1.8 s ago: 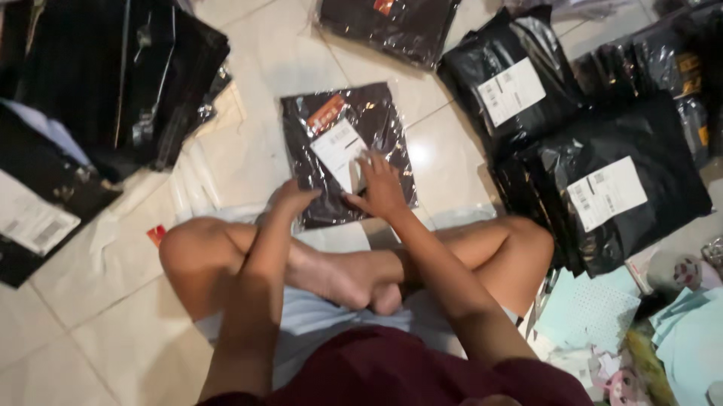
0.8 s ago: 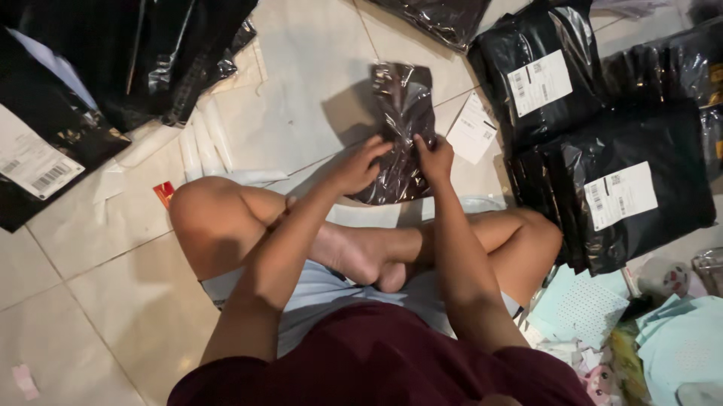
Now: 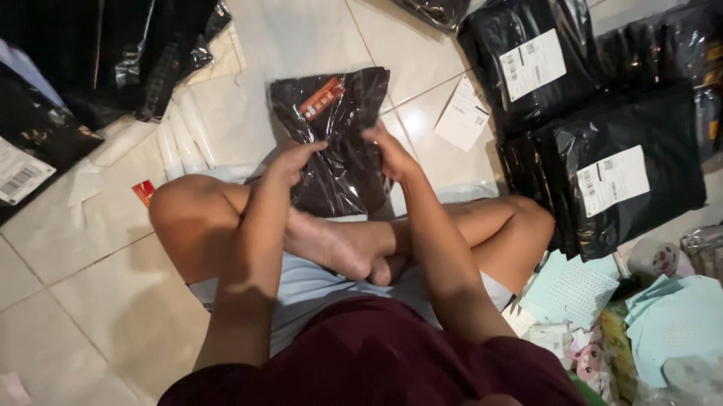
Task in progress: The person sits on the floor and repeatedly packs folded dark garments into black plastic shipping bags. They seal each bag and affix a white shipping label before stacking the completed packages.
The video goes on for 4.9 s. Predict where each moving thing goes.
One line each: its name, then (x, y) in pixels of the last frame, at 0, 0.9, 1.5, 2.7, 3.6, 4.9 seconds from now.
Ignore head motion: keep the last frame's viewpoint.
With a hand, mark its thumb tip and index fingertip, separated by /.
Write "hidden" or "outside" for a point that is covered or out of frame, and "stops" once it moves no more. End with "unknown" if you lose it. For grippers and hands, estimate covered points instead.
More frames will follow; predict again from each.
dark folded garment in clear plastic wrap: (336, 141) (341, 111) (349, 97) (363, 117) (357, 115) (357, 111)
left hand: (327, 145)/(327, 139) (311, 119)/(289, 100) (346, 95)/(340, 61) (306, 115)/(298, 120) (340, 100)/(332, 64) (297, 99)/(292, 96)
right hand: (367, 135)/(361, 117) (388, 114)/(405, 92) (353, 96)/(365, 65) (333, 185)/(330, 158) (369, 56)/(376, 34) (415, 169)/(399, 155)

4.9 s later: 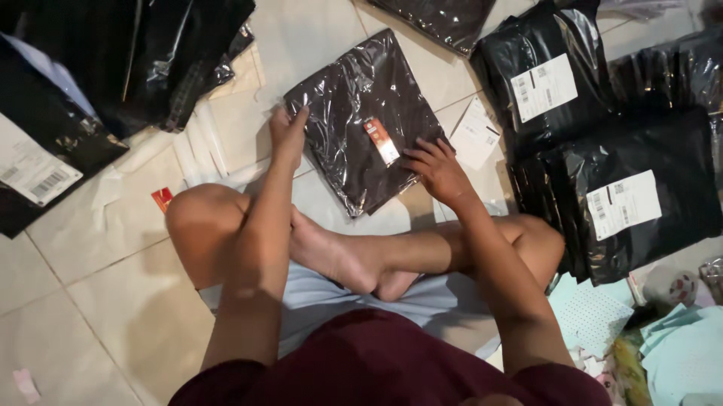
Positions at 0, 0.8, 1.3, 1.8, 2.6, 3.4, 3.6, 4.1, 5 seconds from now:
dark folded garment in clear plastic wrap: (364, 122) (368, 122) (367, 112) (369, 108) (369, 119) (363, 123) (334, 106) (323, 102) (324, 100)
black plastic shipping bag: hidden hidden hidden hidden (138, 55) (145, 39) (163, 45) (144, 38) (158, 42)
left hand: (306, 109)/(301, 107) (365, 106)/(355, 72) (341, 117)/(317, 105) (370, 150)/(337, 131) (145, 70)/(134, 49) (149, 49)/(81, 34) (169, 58)/(121, 43) (226, 76)/(223, 70) (234, 68)/(212, 43)
right hand: (419, 179)/(404, 165) (365, 105)/(370, 72) (412, 110)/(431, 84) (391, 118)/(419, 91) (372, 128)/(378, 105) (372, 135)/(368, 112) (356, 123)/(340, 99) (340, 115)/(328, 94) (340, 117)/(327, 92)

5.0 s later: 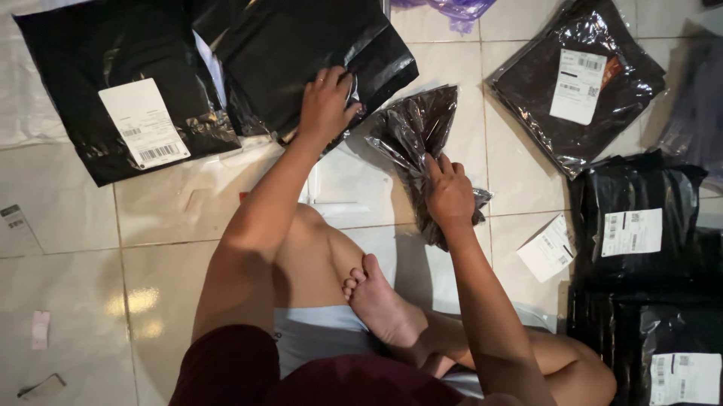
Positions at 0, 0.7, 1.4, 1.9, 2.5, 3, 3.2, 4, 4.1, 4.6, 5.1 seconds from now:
dark folded garment in clear plastic wrap: (427, 161) (431, 165) (404, 211) (439, 226) (429, 253) (422, 250) (421, 259) (421, 254) (419, 245) (422, 241) hidden
black plastic shipping bag: (307, 62) (307, 60) (332, 122) (377, 136) (462, 147) (460, 132) (440, 159) (449, 163) (453, 148) (444, 168) (437, 170)
left hand: (357, 105)/(350, 79) (351, 90)/(346, 91) (367, 154)/(366, 150) (415, 187)/(415, 184) (475, 228)/(479, 214) (412, 198)/(414, 178) (396, 239)/(396, 227) (427, 228)/(429, 212) (407, 223)/(406, 208) (407, 243)/(412, 224) (416, 272)/(411, 244)
right hand: (431, 180)/(428, 154) (438, 182)/(438, 162) (418, 233)/(404, 215) (446, 234)/(433, 216) (440, 220)/(448, 215) (444, 226)/(453, 218) (445, 223)/(445, 228) (440, 212)/(447, 201) (444, 200)/(451, 188) (422, 235)/(439, 217) (417, 242)/(415, 228)

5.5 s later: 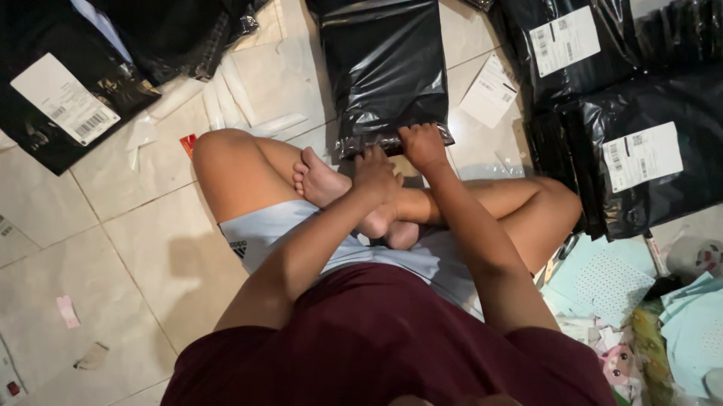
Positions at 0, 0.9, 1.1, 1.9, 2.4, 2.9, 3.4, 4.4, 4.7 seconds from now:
left hand: (401, 178)/(388, 162) (404, 179)/(385, 157) (405, 176)/(385, 156) (406, 186)/(395, 172) (406, 189)/(398, 157) (405, 192)/(391, 166) (346, 130)/(331, 135) (340, 129)/(334, 132) (332, 133)/(329, 132)
right hand: (406, 136)/(406, 136) (399, 143)/(396, 136) (392, 154)/(395, 132) (396, 159)/(399, 158) (392, 127)/(392, 112) (370, 135)/(373, 120) (410, 114)/(418, 106) (368, 129)/(368, 117) (344, 137)/(343, 132)

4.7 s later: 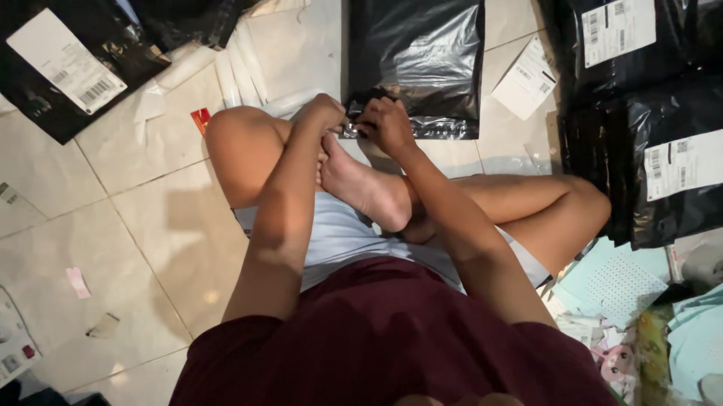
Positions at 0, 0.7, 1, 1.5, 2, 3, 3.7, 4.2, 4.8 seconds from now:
black plastic shipping bag: (415, 54) (406, 54) (390, 53) (401, 62) (403, 60) (415, 67) (415, 60) (432, 44) (438, 39)
left hand: (346, 121)/(342, 119) (335, 120)/(334, 118) (329, 113)/(323, 111) (337, 119)/(332, 117) (335, 122)/(331, 119) (332, 96)/(339, 80) (342, 119)/(375, 111) (360, 85)/(351, 91) (388, 110)/(405, 83)
right hand: (360, 128)/(359, 123) (370, 141)/(370, 141) (366, 118)/(367, 115) (345, 127)/(346, 118) (346, 128)/(345, 125) (516, 140)/(516, 133) (484, 131)/(468, 116) (497, 90)/(493, 101) (433, 111)/(451, 76)

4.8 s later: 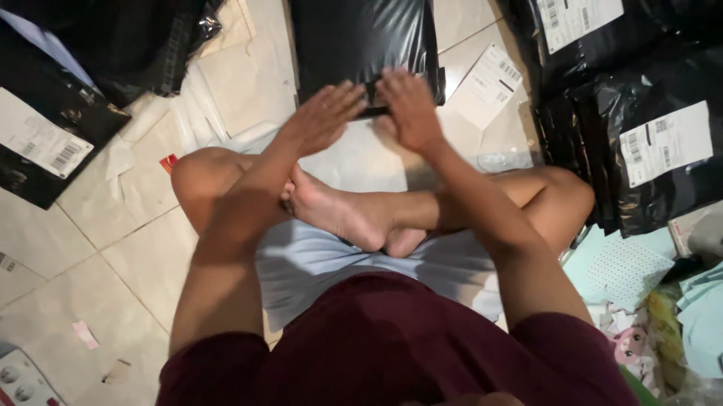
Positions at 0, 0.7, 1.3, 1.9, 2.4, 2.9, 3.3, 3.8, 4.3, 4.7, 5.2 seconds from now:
white shipping label: (486, 87) (480, 81) (462, 105) (439, 122) (379, 139) (383, 179) (401, 141) (397, 137) (363, 124) (360, 58) (352, 46)
white label backing paper: hidden hidden hidden hidden hidden hidden (355, 107) (164, 120) (154, 96) stops
left hand: (340, 123)/(349, 95) (293, 91)/(287, 74) (378, 152)/(378, 143) (375, 152)/(380, 148) (375, 154)/(380, 150) (379, 159)/(379, 157) (331, 152)/(328, 146) (179, 155)/(158, 144) (326, 123)/(366, 122) (356, 102)/(356, 105) (341, 94)/(340, 108)
right hand: (383, 116)/(391, 79) (464, 95)/(503, 88) (460, 113)/(475, 102) (436, 131)/(449, 119) (410, 151)/(438, 119) (389, 166)/(388, 158) (432, 130)/(429, 130) (432, 146)/(422, 138) (401, 94)/(406, 76) (379, 19)/(386, 17) (366, 10)/outside

